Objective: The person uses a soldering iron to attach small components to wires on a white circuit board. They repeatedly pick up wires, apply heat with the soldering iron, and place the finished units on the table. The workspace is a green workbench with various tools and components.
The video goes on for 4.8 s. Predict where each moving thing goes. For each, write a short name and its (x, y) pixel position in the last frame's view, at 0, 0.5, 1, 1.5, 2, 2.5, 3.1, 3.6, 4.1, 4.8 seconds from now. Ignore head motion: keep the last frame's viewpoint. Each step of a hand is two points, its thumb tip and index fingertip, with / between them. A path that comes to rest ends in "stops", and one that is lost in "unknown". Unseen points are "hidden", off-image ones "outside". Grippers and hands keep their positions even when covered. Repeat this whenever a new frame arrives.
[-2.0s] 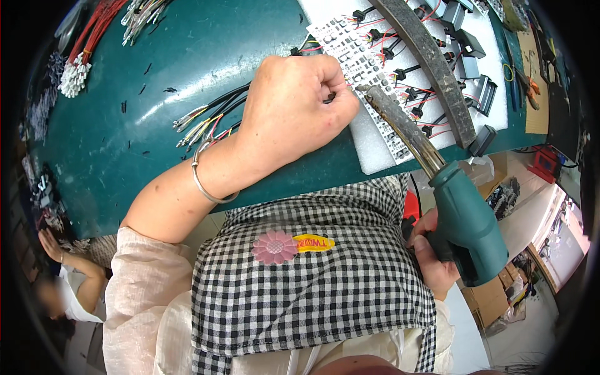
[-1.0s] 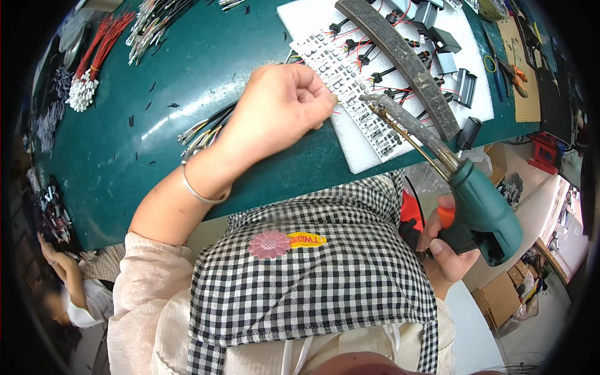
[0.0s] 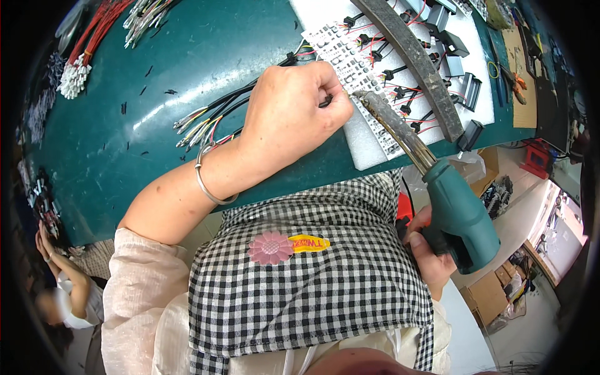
green soldering gun: (445, 187) (447, 186) (457, 204) (444, 197) (431, 199) (477, 205) (435, 200) (447, 197) (478, 204) (469, 203)
left hand: (337, 93)/(328, 97) (339, 95)/(328, 100) (338, 95)/(329, 98) (340, 101)/(329, 103) stops
right hand: (408, 235)/(428, 203) (412, 235)/(434, 204) (415, 248)/(436, 206) (406, 241)/(423, 213) (407, 234)/(415, 213) (433, 249)/(451, 203) (407, 238)/(425, 217) (408, 242)/(429, 207) (434, 249)/(453, 202) (432, 247)/(447, 200)

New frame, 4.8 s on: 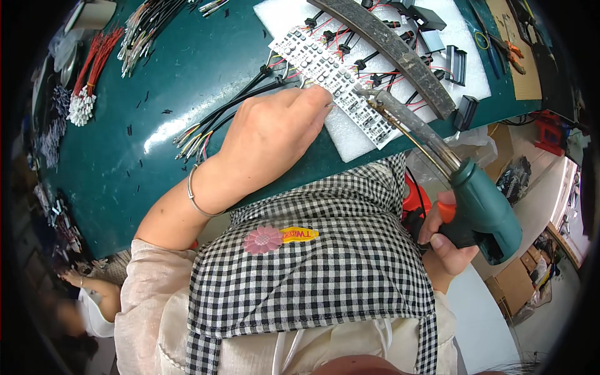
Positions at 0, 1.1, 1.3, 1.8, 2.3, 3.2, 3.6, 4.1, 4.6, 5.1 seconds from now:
green soldering gun: (471, 186) (443, 183) (442, 184) (485, 181) (492, 166) (498, 118) (466, 46) (467, 49) (459, 50) (465, 57)
black cable with colored leads: hidden hidden hidden hidden hidden (224, 2) (351, 133) (354, 142) (347, 140) (323, 158)
left hand: (317, 112)/(319, 102) (324, 106)/(322, 102) (323, 104)/(322, 101) (321, 106)/(320, 103) (284, 150)/(279, 125) outside (353, 130)/(367, 127) (357, 139)/(369, 136) (359, 137)/(366, 123) (356, 150)/(360, 139)
right hand: (433, 236)/(449, 185) (408, 226)/(422, 200) (407, 223)/(420, 202) (442, 233)/(453, 174) (453, 217)/(464, 164) (445, 184)/(464, 122) (393, 132)/(432, 74) (387, 130)/(428, 74) (384, 140)/(423, 77) (381, 143)/(420, 76)

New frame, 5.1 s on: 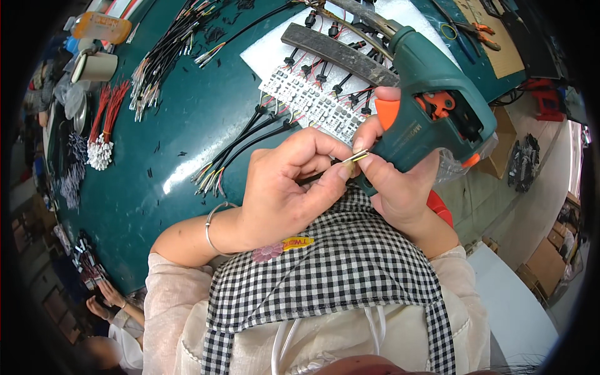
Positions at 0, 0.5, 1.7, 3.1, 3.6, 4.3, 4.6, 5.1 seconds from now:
green soldering gun: (416, 56) (413, 71) (474, 162) (448, 186) (474, 175) (462, 186) (450, 185) (450, 187)
black cable with colored leads: (314, 176) (324, 158) (295, 146) (309, 142) stops
left hand: (340, 165)/(343, 155) (330, 149)/(328, 146) (313, 133)/(304, 141) (316, 128)/(308, 138) (316, 129)/(309, 137) (322, 132)/(313, 137) stops
right hand: (360, 154)/(383, 87) (357, 169)/(377, 103) (454, 220)/(451, 169) (419, 232)/(432, 210) (440, 233)/(453, 182) (431, 238)/(445, 193) (421, 234)/(438, 194) (426, 235)/(436, 207)

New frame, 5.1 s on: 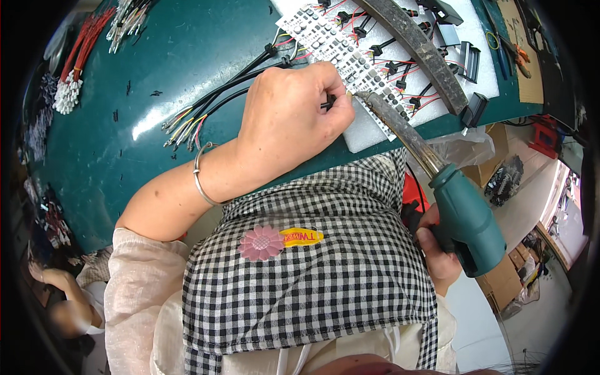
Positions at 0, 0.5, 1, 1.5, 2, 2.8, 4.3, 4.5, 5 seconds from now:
green soldering gun: (455, 190) (492, 198) (484, 203) (467, 199) (448, 196) (491, 204) (463, 194) (460, 192) (446, 192)
black cable with colored leads: (326, 104) (325, 104) (334, 111) (337, 112) (339, 111) hidden hidden hidden hidden
left hand: (342, 94)/(332, 99) (343, 96)/(332, 96) (349, 104)/(340, 101) (344, 101)/(338, 104) (344, 101)/(335, 105) (351, 103)/(346, 101) (343, 106)/(345, 99) (340, 107)/(343, 101) (340, 109)/(344, 103)
right hand: (418, 232)/(438, 207) (447, 246)/(467, 192) (443, 245)/(461, 201) (423, 242)/(444, 205) (410, 234)/(428, 217) (447, 246)/(466, 198) (424, 240)/(439, 203) (422, 239)/(436, 204) (410, 234)/(423, 213)

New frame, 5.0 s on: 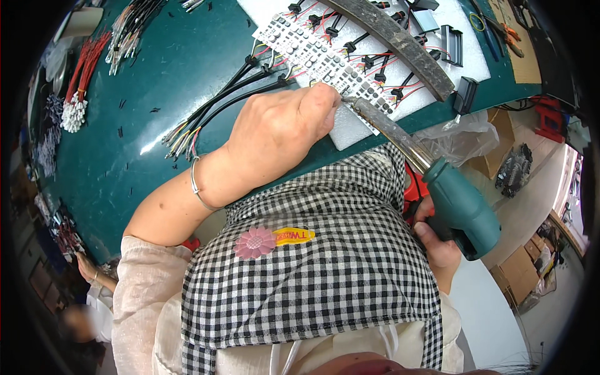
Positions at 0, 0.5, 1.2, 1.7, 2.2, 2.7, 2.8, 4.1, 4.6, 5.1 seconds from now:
green soldering gun: (445, 183) (472, 183) (428, 47) (376, 43) (347, 46) (341, 50) (343, 52) (337, 49) (368, 59) (363, 62)
black cable with colored leads: hidden hidden (325, 116) (310, 114) (293, 112) (271, 93) (270, 92) (263, 110) stops
left hand: (326, 109)/(328, 102) (327, 109)/(327, 103) (317, 103)/(317, 99) (305, 101)/(299, 90) (286, 112)/(284, 86) (269, 114)/(258, 82) (268, 113)/(257, 81) (186, 90)/(183, 87) unknown
right hand: (412, 229)/(424, 206) (428, 233)/(442, 187) (403, 99)/(457, 67) (373, 96)/(420, 57) (365, 99)/(400, 57) (360, 102)/(400, 61) (361, 103)/(401, 64) (376, 92)/(384, 60) (381, 100)/(404, 65) (368, 100)/(399, 66)

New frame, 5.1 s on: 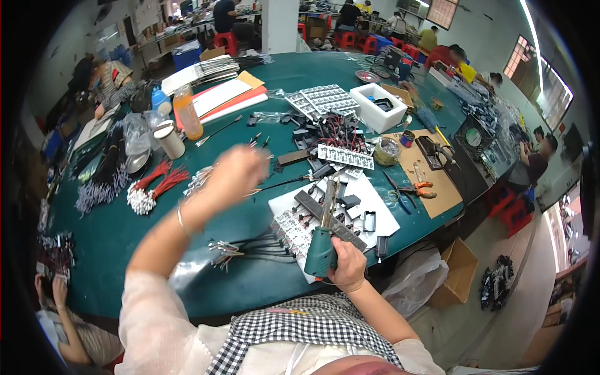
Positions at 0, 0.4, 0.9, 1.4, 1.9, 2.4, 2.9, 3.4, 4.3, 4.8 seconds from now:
green soldering gun: (321, 239) (322, 244) (314, 248) (307, 241) (308, 238) (311, 241) (322, 233) (341, 213) (381, 244) (380, 237)
left hand: (260, 173)/(265, 163) (263, 258)/(261, 228) (259, 266)/(258, 233) (253, 260)/(254, 228) (257, 257)/(254, 226) (259, 260)/(254, 227) (259, 260)/(254, 226) (255, 264)/(254, 228) (255, 200)/(250, 196) (243, 183)/(242, 180)
right hand: (325, 259)/(336, 237) (323, 263)/(333, 241) (322, 266)/(328, 243) (325, 256)/(325, 240) (327, 253)/(327, 238) (327, 256)/(329, 240) (329, 259)/(342, 234) (340, 257)/(362, 221) (354, 273)/(360, 264) (348, 272)/(358, 256)

